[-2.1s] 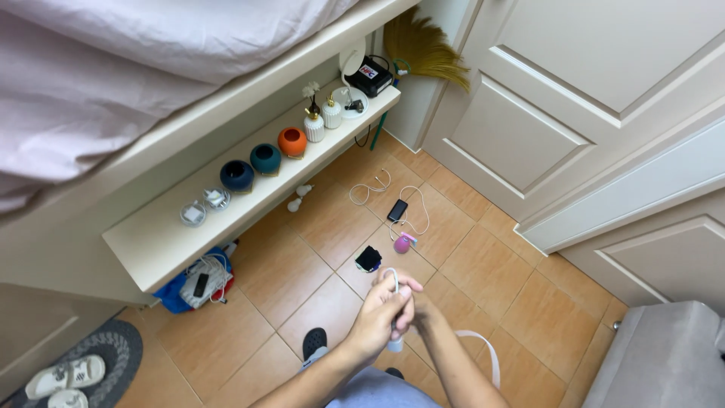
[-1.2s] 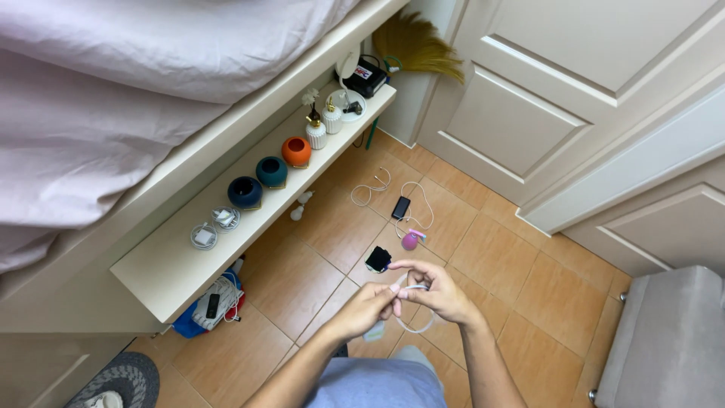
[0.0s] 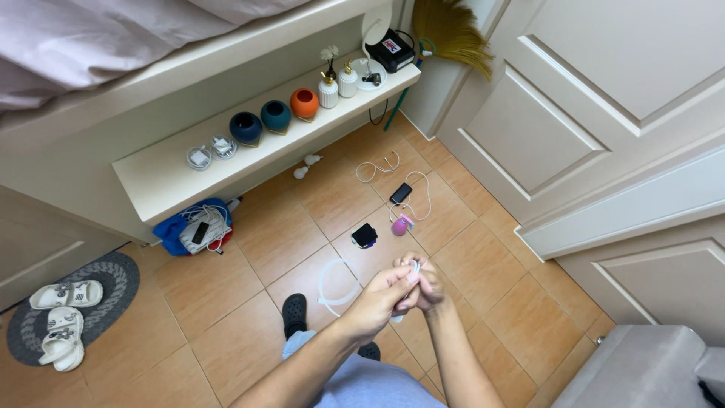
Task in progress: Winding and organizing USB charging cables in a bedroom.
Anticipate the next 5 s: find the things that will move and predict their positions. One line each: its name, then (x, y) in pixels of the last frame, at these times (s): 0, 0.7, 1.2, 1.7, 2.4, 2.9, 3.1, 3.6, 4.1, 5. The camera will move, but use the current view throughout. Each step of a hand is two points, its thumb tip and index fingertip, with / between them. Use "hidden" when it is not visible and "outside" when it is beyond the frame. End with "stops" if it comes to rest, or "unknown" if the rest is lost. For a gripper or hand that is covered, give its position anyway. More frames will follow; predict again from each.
white yellow-labelled charger with cable: (399, 295) (307, 195) (294, 223) (340, 253) (392, 295) (359, 243) (336, 208) (323, 200) (309, 229) (393, 310)
left hand: (415, 274)/(425, 297) (327, 197)/(321, 201) (304, 200)/(302, 224) (351, 226)/(347, 249) (394, 249)/(414, 271) (358, 200)/(359, 223) (325, 162)/(331, 181) (327, 174)/(326, 191) (329, 187)/(312, 209) (394, 277)/(416, 305)
right hand: (414, 268)/(406, 270) (322, 227)/(317, 225) (317, 214)/(315, 224) (387, 214)/(380, 230) (421, 245)/(415, 267) (384, 207)/(374, 214) (342, 222)/(338, 227) (368, 205)/(400, 184) (343, 198)/(346, 218) (412, 280)/(406, 280)

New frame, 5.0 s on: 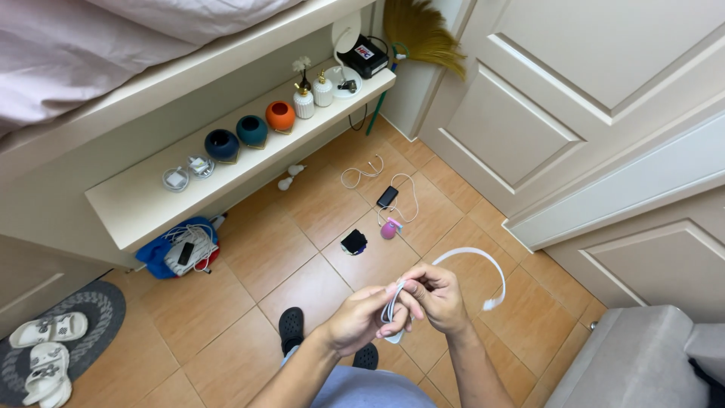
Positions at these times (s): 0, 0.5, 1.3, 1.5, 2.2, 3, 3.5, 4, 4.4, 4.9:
white yellow-labelled charger with cable: (393, 315) (371, 258) (308, 254) (313, 232) (361, 260) (365, 238) (324, 205) (297, 253) (310, 247) (370, 305)
left hand: (390, 282)/(415, 309) (370, 223)/(372, 245) (325, 228)/(313, 256) (310, 212)/(308, 235) (354, 217)/(364, 244) (358, 213)/(373, 223) (330, 213)/(332, 220) (304, 235)/(295, 257) (302, 207)/(304, 234) (373, 279)/(369, 304)
right hand: (410, 282)/(404, 283) (366, 268)/(365, 263) (331, 238)/(330, 245) (338, 224)/(339, 240) (402, 227)/(392, 246) (359, 262)/(355, 271) (321, 267)/(319, 273) (338, 233)/(340, 225) (343, 221)/(336, 239) (402, 267)/(406, 266)

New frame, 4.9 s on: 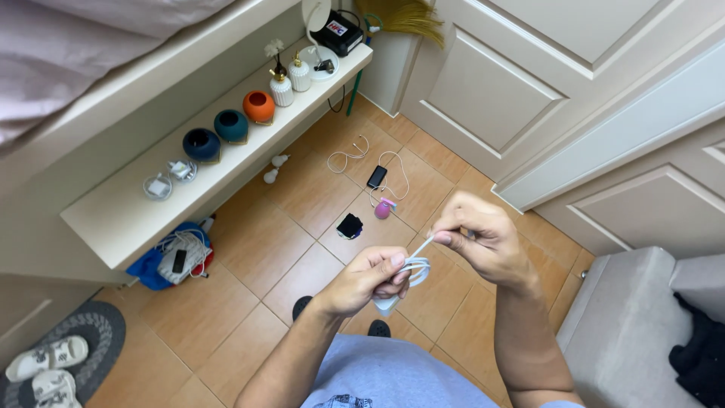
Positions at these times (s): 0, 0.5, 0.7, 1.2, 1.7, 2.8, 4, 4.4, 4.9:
white yellow-labelled charger with cable: (401, 281) (406, 275) (392, 264) (337, 227) (320, 196) (406, 235) (353, 208) (356, 209) (397, 222)
left hand: (400, 254)/(398, 280) (383, 240)/(387, 270) (368, 229)/(374, 259) (318, 193)/(343, 208) (297, 169)/(309, 197) (369, 197)/(379, 233) (356, 191)/(351, 200) (353, 183)/(358, 204) (378, 202)/(384, 225)
right hand: (431, 237)/(434, 236) (422, 223)/(417, 227) (417, 206)/(412, 218) (362, 171)/(357, 187) (337, 194)/(347, 188) (428, 243)/(427, 231) (369, 217)/(366, 210) (371, 200)/(371, 221) (393, 239)/(393, 217)

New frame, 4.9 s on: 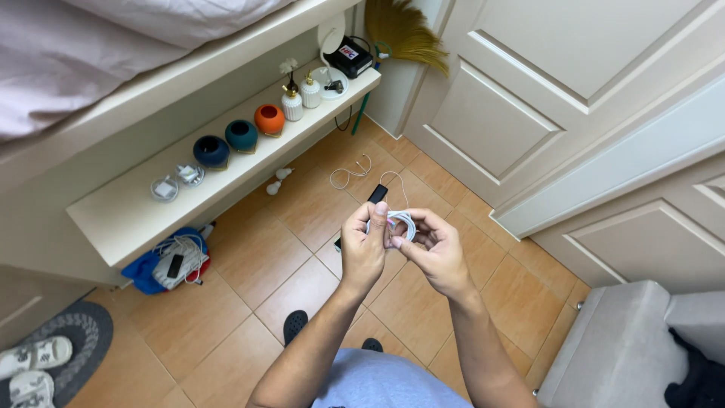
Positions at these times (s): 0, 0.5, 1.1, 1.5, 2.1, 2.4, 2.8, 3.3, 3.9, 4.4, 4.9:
white yellow-labelled charger with cable: (398, 228) (394, 250) (337, 210) (332, 210) (358, 206) (392, 228) (415, 235) (368, 208) (333, 191) (360, 189) (419, 214)
left hand: (380, 207)/(385, 230) (396, 219)/(404, 243) (336, 178)/(342, 209) (344, 185)/(349, 210) (360, 183)/(366, 209) (405, 203)/(395, 227) (400, 215)/(410, 232) (350, 173)/(358, 203) (305, 153)/(306, 179) (336, 169)/(329, 191) (406, 195)/(402, 213)
right hand: (393, 244)/(394, 222) (413, 236)/(411, 213) (363, 202)/(361, 189) (350, 205)/(355, 195) (393, 214)/(395, 204) (411, 229)/(414, 210) (431, 226)/(425, 231) (382, 211)/(378, 199) (360, 189)/(345, 184) (389, 185)/(396, 162) (419, 216)/(422, 193)

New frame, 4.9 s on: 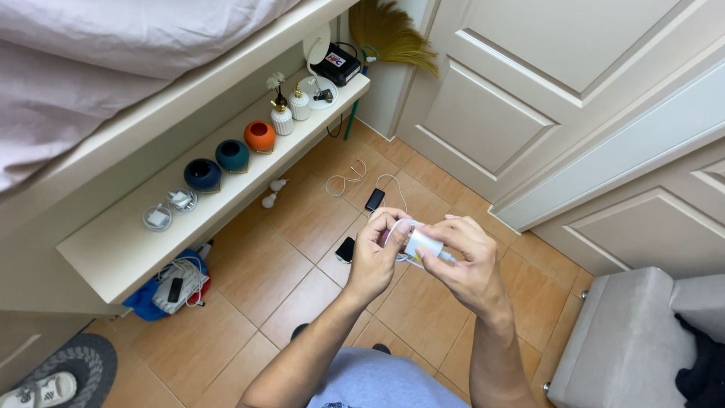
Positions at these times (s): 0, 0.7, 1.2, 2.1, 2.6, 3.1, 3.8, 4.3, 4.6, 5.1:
white yellow-labelled charger with cable: (418, 245) (420, 263) (335, 247) (303, 244) (331, 284) (291, 281) (201, 257) (142, 230) (135, 222) (134, 223)
left hand: (403, 224)/(400, 242) (419, 262)/(412, 258) (330, 252)/(331, 233) (301, 252)/(293, 218) (331, 283)/(318, 268) (285, 278)/(279, 267) (197, 257)/(190, 250) (139, 229)/(131, 229) (131, 220)/(125, 219) (130, 220)/(127, 218)
right hand: (419, 248)/(420, 224) (413, 285)/(420, 236) (324, 261)/(342, 220) (321, 241)/(323, 229) (343, 268)/(341, 255) (385, 199)/(415, 165) (227, 269)/(234, 235) (267, 278)/(273, 254) (282, 285)/(288, 264) (286, 289)/(294, 271)

